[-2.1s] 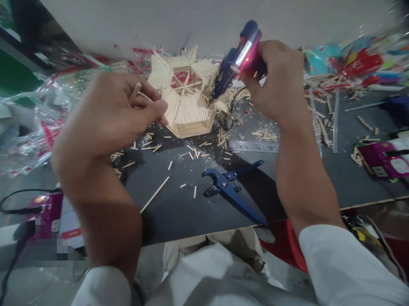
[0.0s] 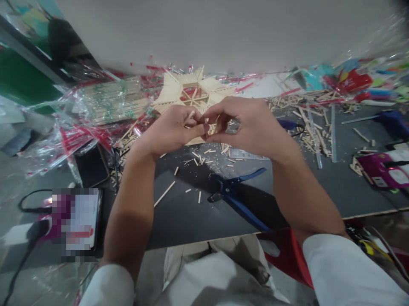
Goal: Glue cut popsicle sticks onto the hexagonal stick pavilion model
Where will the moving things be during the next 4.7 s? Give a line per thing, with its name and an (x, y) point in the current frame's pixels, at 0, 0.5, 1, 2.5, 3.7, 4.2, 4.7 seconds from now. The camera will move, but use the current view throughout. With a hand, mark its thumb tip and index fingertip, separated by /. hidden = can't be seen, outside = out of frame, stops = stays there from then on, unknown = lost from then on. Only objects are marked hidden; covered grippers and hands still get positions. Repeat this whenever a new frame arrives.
short wooden stick: (204, 122) (213, 117) (211, 118) (214, 116) (212, 118) hidden hidden
left hand: (208, 130)/(204, 134) (202, 120)/(199, 127) (192, 109)/(193, 114) (201, 125)/(210, 107) (188, 90)/(193, 105) (226, 119)/(236, 130) (221, 130)/(230, 140)
right hand: (207, 138)/(202, 126) (216, 129)/(211, 116) (216, 127)/(209, 115) (220, 126)/(215, 119) (233, 124)/(234, 102) (260, 103)/(255, 103) (220, 121)/(219, 116)

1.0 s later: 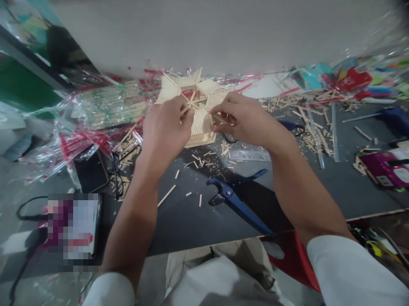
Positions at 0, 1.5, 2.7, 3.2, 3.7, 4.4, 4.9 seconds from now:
thin wooden stick: hidden hidden hidden (223, 123) (216, 125) stops
left hand: (191, 111)/(191, 116) (200, 127)/(208, 109) (185, 92)/(191, 107) (225, 120)/(236, 132) (221, 131)/(230, 142) (218, 125)/(225, 140) (222, 125)/(224, 139)
right hand: (215, 128)/(208, 116) (219, 128)/(214, 120) (232, 125)/(233, 102) (259, 103)/(254, 104) (219, 122)/(218, 117) (218, 120)/(217, 119) (218, 121)/(217, 120)

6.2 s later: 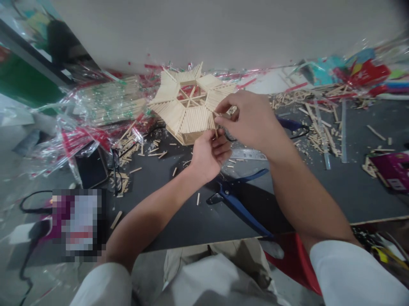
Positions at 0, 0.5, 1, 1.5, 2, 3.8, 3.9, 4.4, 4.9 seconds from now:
blue-handled cutter: (233, 194) (233, 194) (233, 194) (233, 194) (235, 195) (220, 186) (221, 191) (232, 237) (230, 244)
thin wooden stick: (215, 124) (215, 126) (215, 125) (223, 133) (214, 149) (217, 171) (218, 177) (224, 212) (221, 223)
left hand: (220, 131)/(218, 134) (220, 132)/(217, 135) (219, 132)/(216, 136) (223, 137)/(223, 135) (211, 162)/(207, 153) (209, 179)/(197, 158) (212, 190)/(199, 167) (216, 221)/(215, 220) (210, 234)/(211, 238)
right hand: (215, 118)/(215, 117) (216, 116)/(217, 117) (217, 117)/(216, 116) (250, 112)/(250, 104) (238, 212)/(239, 178) (221, 195)/(233, 209) (223, 201)/(234, 219) (233, 237)/(255, 273) (231, 252)/(243, 271)

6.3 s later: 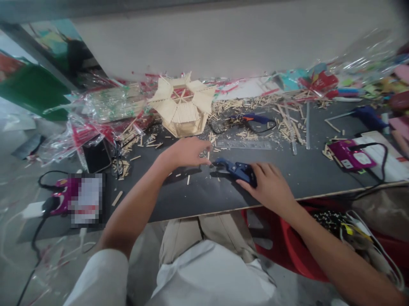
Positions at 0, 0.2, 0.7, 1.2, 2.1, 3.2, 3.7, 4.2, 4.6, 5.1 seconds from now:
blue hot glue gun: (251, 119) (251, 119) (248, 118) (241, 109) (222, 85) (222, 83) (222, 80) (222, 76) (221, 75) (253, 69)
blue-handled cutter: (239, 171) (213, 173) (207, 175) stops
thin wooden stick: (208, 155) (192, 137) hidden hidden (151, 112) (150, 111) (152, 111) (154, 112) (163, 106) (160, 108)
left hand: (209, 163)/(207, 153) (194, 147)/(190, 137) (165, 133)/(158, 127) (164, 128)/(158, 122) (170, 124)/(164, 117) (171, 122)/(165, 117) (171, 123)/(165, 116) (173, 121)/(168, 117) (175, 118)/(173, 112) (176, 116)/(177, 115)
right hand: (238, 178)/(248, 165) (213, 182)/(221, 165) (246, 118)/(259, 120) unknown

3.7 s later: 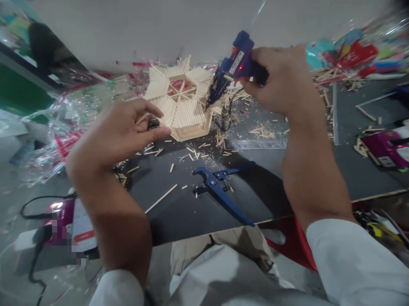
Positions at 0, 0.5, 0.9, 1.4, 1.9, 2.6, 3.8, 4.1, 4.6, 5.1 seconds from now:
blue hot glue gun: (234, 65) (234, 59) (234, 58) (276, 44) (287, 113) stops
thin wooden stick: (142, 118) (147, 121) (158, 109) (153, 114) (173, 107) (201, 108) (206, 114) stops
left hand: (170, 132)/(162, 122) (172, 130)/(165, 123) (175, 125)/(171, 117) (175, 122)/(177, 121) (191, 115)/(189, 108) (191, 117)/(194, 111) (196, 117)/(198, 111) (197, 118)/(200, 114) (198, 118)/(200, 108) (198, 121)/(198, 109)
right hand: (242, 84)/(239, 74) (243, 80)/(238, 69) (244, 75)/(237, 58) (269, 74)/(277, 53) (227, 110)/(225, 89) (204, 119)/(200, 109) (206, 121)/(201, 112) stops

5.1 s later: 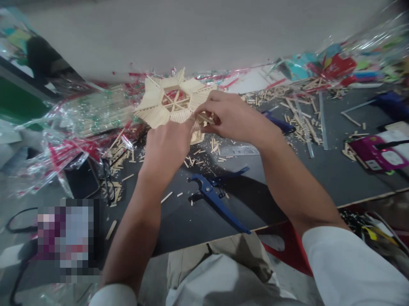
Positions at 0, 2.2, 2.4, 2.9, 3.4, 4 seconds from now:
blue hot glue gun: (277, 122) (229, 75) (225, 83) (221, 85) (223, 84) (224, 81)
right hand: (201, 130)/(195, 120) (234, 95)/(230, 83) (230, 99)/(226, 87) (232, 98)/(220, 85) (227, 99)/(219, 85) (230, 98)/(222, 80)

